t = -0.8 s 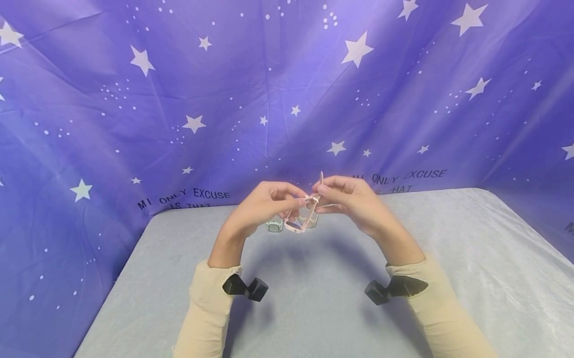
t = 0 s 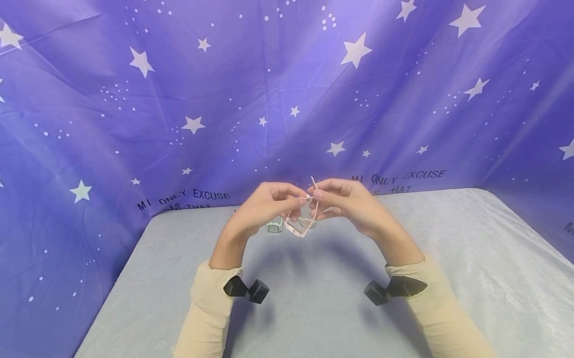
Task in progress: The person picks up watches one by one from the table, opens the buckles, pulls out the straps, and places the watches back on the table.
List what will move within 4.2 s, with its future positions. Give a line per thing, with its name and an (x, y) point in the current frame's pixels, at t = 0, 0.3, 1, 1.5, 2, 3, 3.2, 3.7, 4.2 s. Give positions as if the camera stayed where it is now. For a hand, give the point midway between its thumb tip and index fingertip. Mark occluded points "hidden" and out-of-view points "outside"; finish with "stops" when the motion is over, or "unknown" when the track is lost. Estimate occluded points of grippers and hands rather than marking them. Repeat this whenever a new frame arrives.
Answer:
pink wristwatch: (297, 228) (297, 228) (302, 228) (318, 234) (318, 226) (311, 231) stops
left hand: (310, 203) (309, 202) (312, 204) (322, 207) (321, 203) (318, 198) stops

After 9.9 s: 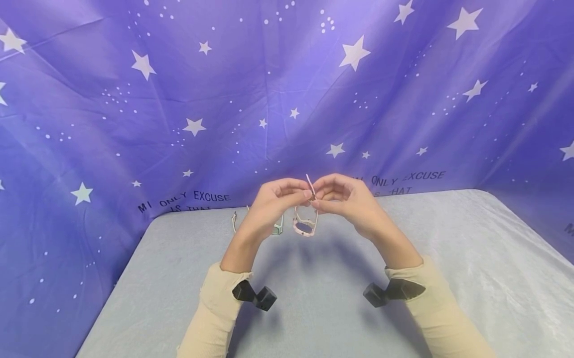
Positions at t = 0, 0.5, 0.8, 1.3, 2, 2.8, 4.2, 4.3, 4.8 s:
left hand: (314, 193) (311, 191) (312, 192) (313, 194) (308, 186) (306, 183) (306, 184) (302, 182) (298, 180)

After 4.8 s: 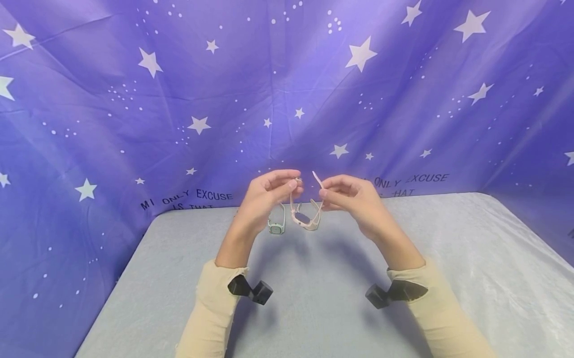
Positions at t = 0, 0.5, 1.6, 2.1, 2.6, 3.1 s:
pink wristwatch: (303, 220) (319, 210) (348, 218) (347, 221) stops
left hand: (302, 180) (314, 181) (343, 194) (339, 200) (336, 205) (337, 208)
right hand: (324, 193) (340, 179) (367, 196) (364, 202) (360, 205) (360, 206)

